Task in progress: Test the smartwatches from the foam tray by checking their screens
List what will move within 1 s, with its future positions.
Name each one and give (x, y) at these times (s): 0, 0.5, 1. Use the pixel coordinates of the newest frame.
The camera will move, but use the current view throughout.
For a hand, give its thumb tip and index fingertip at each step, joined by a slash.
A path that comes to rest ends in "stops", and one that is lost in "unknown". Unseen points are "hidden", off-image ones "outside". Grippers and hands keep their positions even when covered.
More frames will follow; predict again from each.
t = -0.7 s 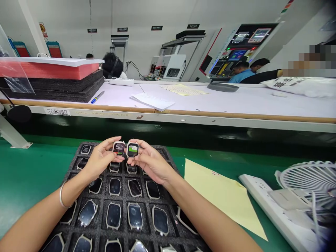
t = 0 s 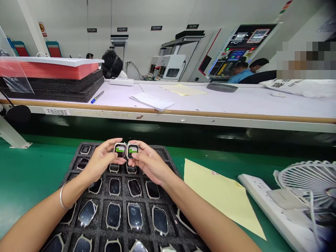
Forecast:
silver smartwatch with lit screen: (120, 150) (120, 152) (115, 143)
left hand: (121, 154)/(122, 140) (120, 152)/(122, 142) (115, 144)/(116, 132)
right hand: (131, 154)/(129, 144) (131, 157)/(129, 145) (135, 139)/(131, 139)

